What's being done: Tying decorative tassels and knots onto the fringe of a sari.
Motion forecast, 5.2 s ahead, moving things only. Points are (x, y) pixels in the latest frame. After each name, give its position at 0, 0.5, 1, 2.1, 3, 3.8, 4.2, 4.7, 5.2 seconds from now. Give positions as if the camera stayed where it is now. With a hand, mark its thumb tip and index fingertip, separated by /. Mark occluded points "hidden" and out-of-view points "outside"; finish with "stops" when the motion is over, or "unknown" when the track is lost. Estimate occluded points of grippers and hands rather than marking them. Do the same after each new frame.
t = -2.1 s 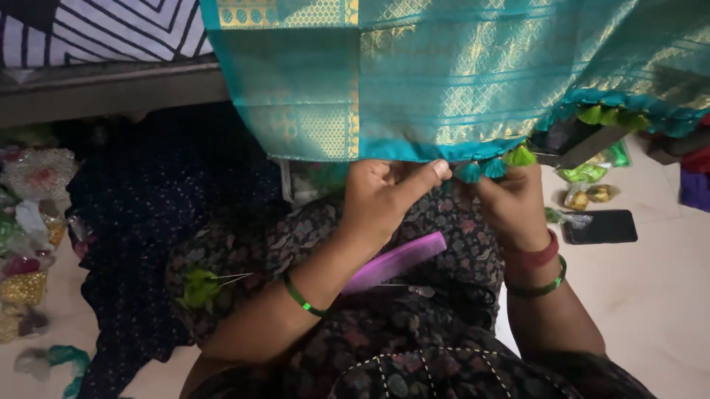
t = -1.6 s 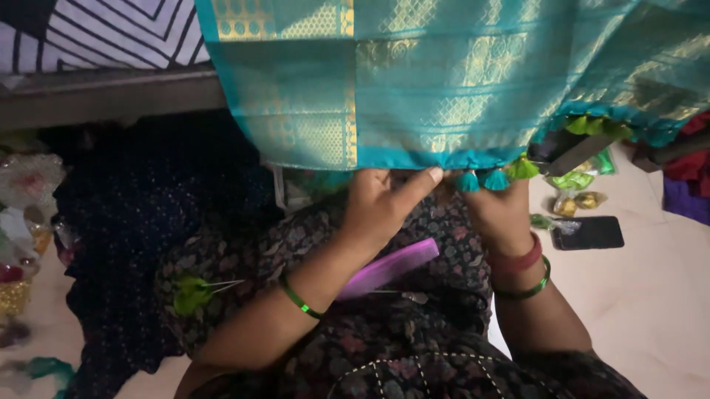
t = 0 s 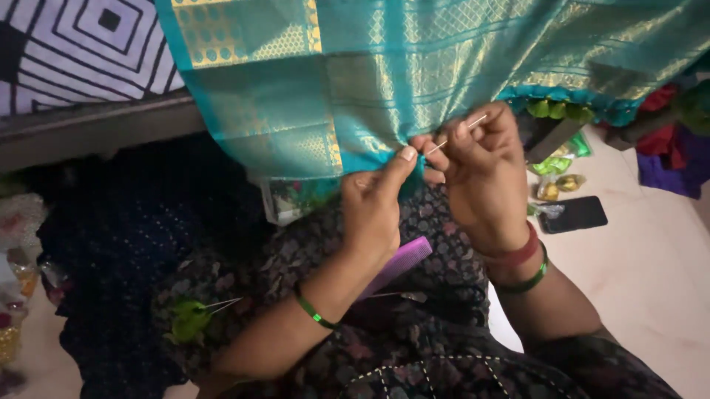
teal and gold silk sari: (410, 72) (418, 68) (413, 69) (421, 72) (411, 73) (432, 101) (461, 69) (464, 48) (464, 51)
pink plastic comb: (394, 266) (394, 266) (394, 266) (394, 266) (394, 266) (381, 284) (390, 294) (447, 229) (450, 186)
teal thread bundle with needle: (417, 173) (424, 170) (421, 172) (473, 195) hidden hidden (378, 185) (388, 171) (385, 180)
left hand: (412, 154)/(430, 153) (414, 153)/(418, 165) (409, 146)/(425, 145) (398, 173)/(401, 166) (389, 155)/(394, 160) (412, 151)/(415, 149) (408, 151)/(410, 144) (396, 137)/(400, 145) (394, 139)/(396, 140)
right hand: (462, 131)/(475, 129) (475, 123)/(491, 117) (487, 110)/(505, 109) (598, 229)/(594, 229) (405, 153)/(400, 150) (386, 276)/(373, 266) (404, 289)/(391, 276) (444, 209)/(419, 199) (449, 174)/(421, 163)

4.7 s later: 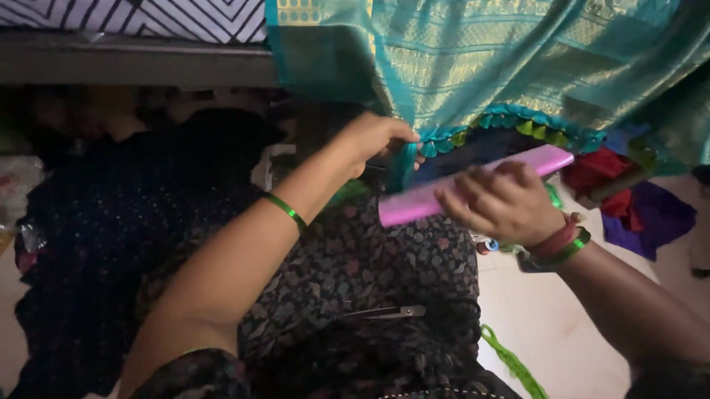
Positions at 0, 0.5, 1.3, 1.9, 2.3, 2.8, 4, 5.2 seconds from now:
teal and gold silk sari: (483, 64) (481, 68) (475, 72) (466, 74) (456, 65) (459, 59) (445, 81) (454, 81)
pink plastic comb: (475, 185) (475, 158) (466, 158) (377, 291) (371, 301) (371, 301) (366, 305) (493, 191)
teal thread bundle with needle: (404, 166) (398, 176) (401, 176) (402, 178) (400, 188) (416, 181) (391, 173) (405, 190)
left hand: (415, 135)/(417, 144) (412, 139)/(412, 142) (410, 140)/(410, 144) (411, 151)/(415, 162) (408, 178)/(415, 185) (417, 156)/(417, 163) (407, 146)/(410, 154) (416, 152)/(412, 164)
right hand: (456, 198)/(437, 183) (462, 170)/(440, 154) (463, 166)/(433, 150) (402, 286)/(391, 266) (420, 143)/(407, 148) (412, 179)/(421, 165) (381, 303)/(368, 290) (469, 187)/(481, 189)

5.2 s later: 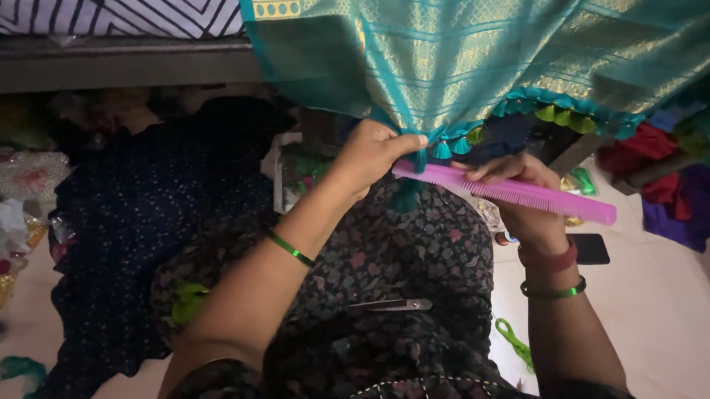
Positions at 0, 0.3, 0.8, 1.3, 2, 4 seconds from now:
teal and gold silk sari: (466, 61) (462, 52) (470, 29) (467, 49) (461, 31) (462, 47)
pink plastic comb: (505, 193) (453, 213) (359, 283) stops
teal thread bundle with needle: (410, 183) (405, 165) (402, 177) hidden hidden hidden
right hand: (480, 182)/(493, 183) (446, 234)/(441, 227) (438, 114)/(435, 106) outside (426, 140)/(422, 138) outside

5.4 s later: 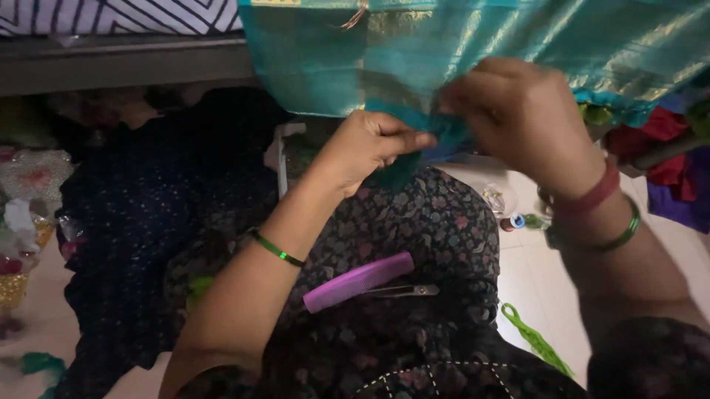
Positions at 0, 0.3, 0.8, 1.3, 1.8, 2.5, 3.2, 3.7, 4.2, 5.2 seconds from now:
teal and gold silk sari: (466, 53) (474, 31) (487, 34) (467, 40) (484, 30) (474, 36) (461, 38) (471, 43) (460, 44) (456, 50)
teal thread bundle with needle: (402, 168) (398, 173) (397, 140) (396, 170) hidden hidden hidden (415, 159) (408, 150) (412, 160)
left hand: (428, 141)/(426, 146) (413, 133)/(418, 135) (414, 126)/(407, 123) (409, 136)/(410, 133) (401, 134)/(401, 131) (415, 136)/(410, 132) (417, 137)/(415, 133) (415, 128)/(414, 138) (400, 121)/(394, 128) (389, 122)/(388, 122)
right hand: (459, 101)/(451, 99) (405, 118)/(391, 110) (413, 100)/(406, 92) (453, 142)/(448, 134) (408, 106)/(398, 92) (443, 139)/(429, 128) (431, 128)/(434, 126) (434, 130)/(431, 135) (428, 136)/(428, 135) (428, 136)/(430, 136)

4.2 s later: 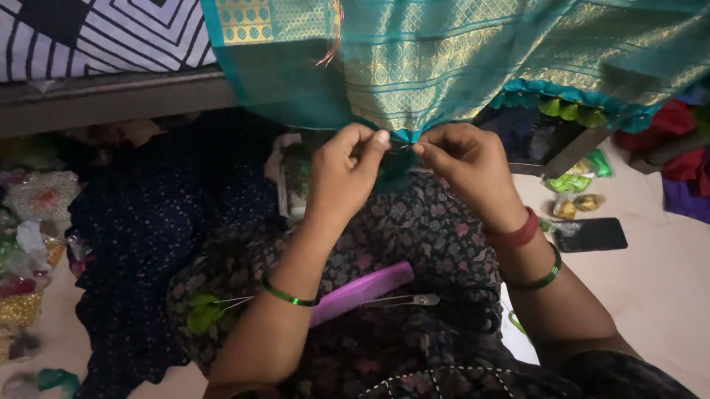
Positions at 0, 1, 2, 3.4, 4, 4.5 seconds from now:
teal thread bundle with needle: (397, 166) (401, 174) hidden (404, 184) (414, 157) (401, 184)
thin gold thread strand: (403, 145) (403, 150) (414, 158) (414, 158) (419, 167) (414, 149)
left hand: (389, 138)/(384, 144) (376, 140)/(376, 139) (412, 161)/(406, 159) (406, 165)/(403, 162) (414, 174)/(408, 170) (398, 155)/(397, 152)
right hand: (418, 151)/(418, 150) (417, 151)/(420, 150) (416, 149)/(426, 146) (424, 153)/(422, 144) (423, 163)/(425, 157) (438, 157)/(429, 146)

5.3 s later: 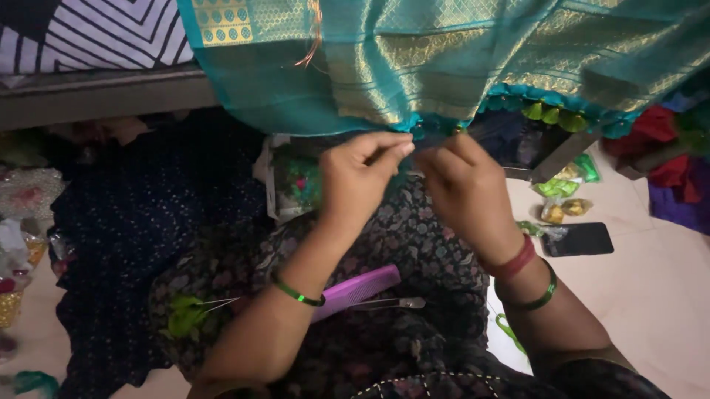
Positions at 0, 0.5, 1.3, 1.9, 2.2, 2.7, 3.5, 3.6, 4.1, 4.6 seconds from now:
teal and gold silk sari: (433, 61) (435, 61) (441, 59) (440, 61) (439, 71) (440, 63) (436, 66) (435, 66) (439, 64) (449, 59)
black-handled scissors: (413, 303) (413, 303) (413, 303) (413, 303) (413, 303) (413, 303) (462, 217) (459, 209) (503, 200) (466, 164)
teal thread bundle with needle: (398, 177) (398, 177) (398, 177) (398, 177) (399, 179) hidden hidden hidden (370, 171) (378, 170)
thin gold thread strand: hidden hidden (423, 162) (406, 143) hidden hidden (383, 135) (381, 137) hidden hidden
left hand: (404, 145)/(405, 140) (397, 146)/(395, 143) (413, 158)/(410, 152) (397, 153)/(393, 153) (398, 159)/(396, 158) (398, 132)/(393, 134) (372, 142)/(366, 147) (372, 144)/(369, 148) (398, 130)/(402, 135) (393, 145)/(403, 149)
right hand: (426, 166)/(418, 157) (411, 147)/(412, 115) (426, 161)/(426, 151) (427, 153)/(435, 155) (416, 208)/(415, 204) (482, 327)/(461, 302) (500, 262)/(499, 253) (494, 257)/(498, 248) (527, 251)/(540, 229) (497, 212)/(522, 173)

